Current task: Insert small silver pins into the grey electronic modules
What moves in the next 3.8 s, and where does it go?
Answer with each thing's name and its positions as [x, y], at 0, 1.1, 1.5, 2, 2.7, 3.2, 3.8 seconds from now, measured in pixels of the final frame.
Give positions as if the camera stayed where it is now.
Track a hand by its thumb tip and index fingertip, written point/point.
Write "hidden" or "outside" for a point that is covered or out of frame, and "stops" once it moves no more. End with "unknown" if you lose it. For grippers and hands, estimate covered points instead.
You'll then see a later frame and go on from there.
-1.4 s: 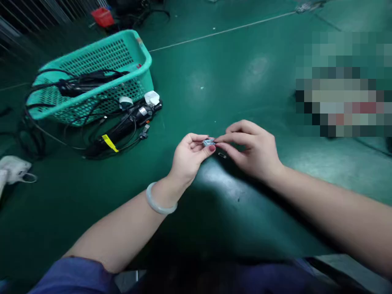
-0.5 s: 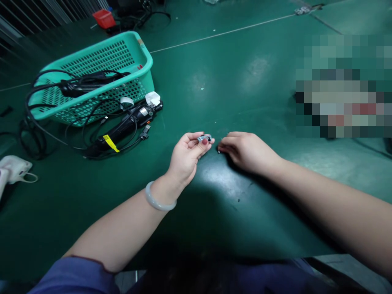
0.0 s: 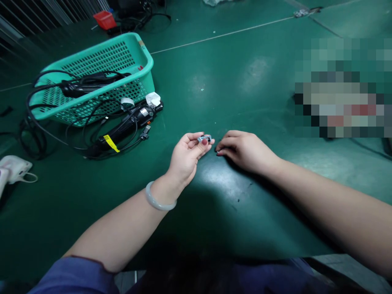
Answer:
small grey electronic module: [205, 139] [207, 140] [212, 146] [210, 145] [154, 158] [142, 166] [193, 137]
rectangular silver metal clip: hidden [220, 145] [223, 138] [213, 145] [177, 164] [153, 177] [196, 155]
left hand: [209, 139]/[202, 136] [213, 143]/[203, 137] [221, 149]/[209, 142] [221, 149]/[208, 141] [159, 158]/[156, 151] [147, 168]/[145, 161] [194, 138]/[199, 132]
right hand: [219, 151]/[216, 152] [226, 143]/[225, 146] [231, 135]/[226, 139] [219, 142]/[214, 145] [228, 132]/[222, 133] [227, 133]/[222, 133] [219, 146]/[212, 147]

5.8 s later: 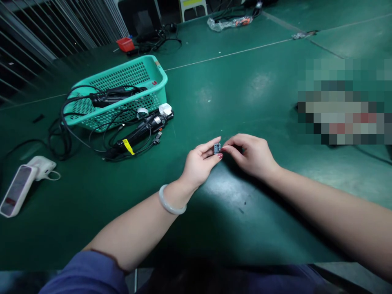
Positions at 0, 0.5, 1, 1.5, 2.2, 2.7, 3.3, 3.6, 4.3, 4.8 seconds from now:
small grey electronic module: [217, 149] [219, 151] [216, 150] [203, 143] [210, 145] [215, 147] [217, 152] [217, 152] [206, 142] [213, 147]
small silver pin: hidden hidden hidden [212, 161] [212, 161] hidden hidden hidden hidden [219, 148]
left hand: [224, 155]/[222, 138] [223, 157]/[223, 140] [224, 158]/[223, 143] [205, 144]/[204, 138] [211, 146]/[209, 140] [220, 153]/[218, 141] [224, 157]/[218, 149] [225, 157]/[219, 149] [209, 145]/[204, 138] [221, 150]/[213, 144]
right hand: [223, 146]/[223, 151] [221, 147]/[223, 151] [219, 148]/[222, 152] [215, 160]/[212, 160] [225, 148]/[216, 149] [225, 146]/[221, 147] [226, 149]/[227, 144] [223, 151]/[222, 150] [211, 163]/[211, 164] [223, 147]/[219, 149]

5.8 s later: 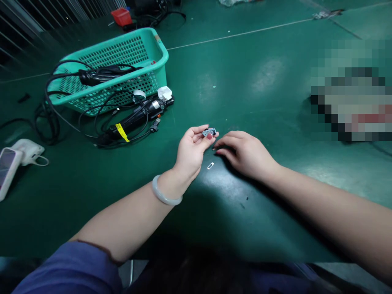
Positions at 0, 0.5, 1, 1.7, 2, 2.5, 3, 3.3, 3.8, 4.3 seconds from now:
small grey electronic module: [209, 132] [211, 134] [221, 142] [222, 143] [216, 138] [222, 143] [224, 146] [224, 146] [223, 143] [220, 140]
small silver pin: [214, 149] hidden hidden hidden [231, 155] hidden hidden hidden hidden hidden
left hand: [213, 135]/[207, 129] [216, 137]/[211, 129] [229, 142]/[224, 137] [229, 142]/[223, 137] [220, 137]/[217, 132] [226, 145]/[222, 137] [229, 149]/[227, 141] [230, 151]/[227, 142] [227, 144]/[223, 136] [226, 139]/[222, 134]
right hand: [218, 150]/[214, 149] [224, 140]/[220, 144] [234, 138]/[225, 146] [240, 136]/[224, 139] [233, 146]/[233, 148] [234, 144]/[233, 146] [236, 143]/[232, 145] [235, 144]/[231, 147] [239, 135]/[230, 136] [236, 140]/[221, 137]

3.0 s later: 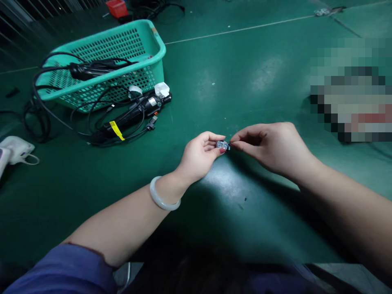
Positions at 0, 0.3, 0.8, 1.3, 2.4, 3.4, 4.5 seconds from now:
small grey electronic module: [223, 145] [223, 146] [222, 143] [219, 139] [212, 134] [219, 139] [218, 139]
left hand: [228, 149]/[226, 140] [228, 151]/[226, 142] [226, 143]/[222, 136] [225, 139]/[221, 133] [217, 135]/[211, 130] [227, 141]/[217, 135] [230, 143]/[216, 136]
right hand: [235, 143]/[231, 145] [234, 144]/[230, 147] [238, 134]/[229, 135] [235, 139]/[220, 137] [223, 157]/[218, 161] [237, 136]/[229, 138] [236, 141]/[219, 128]

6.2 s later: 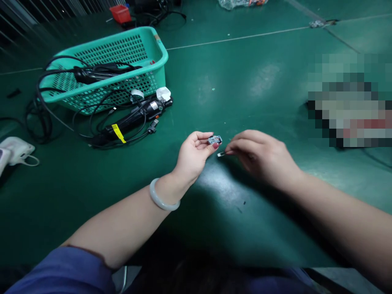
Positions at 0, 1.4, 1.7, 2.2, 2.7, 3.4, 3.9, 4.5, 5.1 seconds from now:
small grey electronic module: [214, 140] [217, 144] [216, 143] [215, 141] [204, 136] [141, 167] [139, 164] [206, 141] [205, 140]
rectangular silver metal clip: [222, 154] [219, 143] [216, 143] [215, 141] hidden hidden [147, 170] [210, 154] [215, 153]
left hand: [221, 144]/[211, 136] [225, 148]/[217, 139] [225, 148]/[216, 138] [223, 147]/[216, 136] [204, 139]/[203, 129] [148, 167]/[144, 158] [138, 166]/[146, 158] [205, 138]/[212, 132] [208, 136]/[211, 131]
right hand: [229, 149]/[224, 154] [228, 141]/[223, 143] [225, 143]/[220, 143] [224, 145]/[218, 141] [233, 131]/[228, 133] [233, 133]/[229, 137] [233, 133]/[229, 138] [231, 137]/[225, 140] [222, 148]/[219, 152]

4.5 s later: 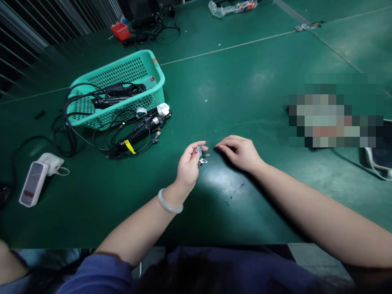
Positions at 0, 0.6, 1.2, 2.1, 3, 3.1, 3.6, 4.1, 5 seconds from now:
small grey electronic module: [198, 151] [199, 149] [207, 152] [210, 155] [197, 145] [198, 145] [201, 148] [207, 154] [199, 146]
left hand: [198, 149]/[203, 143] [200, 147]/[203, 141] [210, 153]/[209, 145] [214, 159]/[212, 149] [199, 145]/[196, 141] [197, 144]/[196, 141] [203, 147]/[201, 141] [213, 155]/[207, 148] [200, 147]/[197, 142]
right hand: [219, 146]/[215, 148] [213, 154]/[211, 157] [217, 148]/[214, 146] [211, 153]/[215, 155] [212, 153]/[208, 151] [209, 160]/[205, 153] [211, 155]/[209, 158] [211, 151]/[206, 153] [208, 162]/[206, 159]

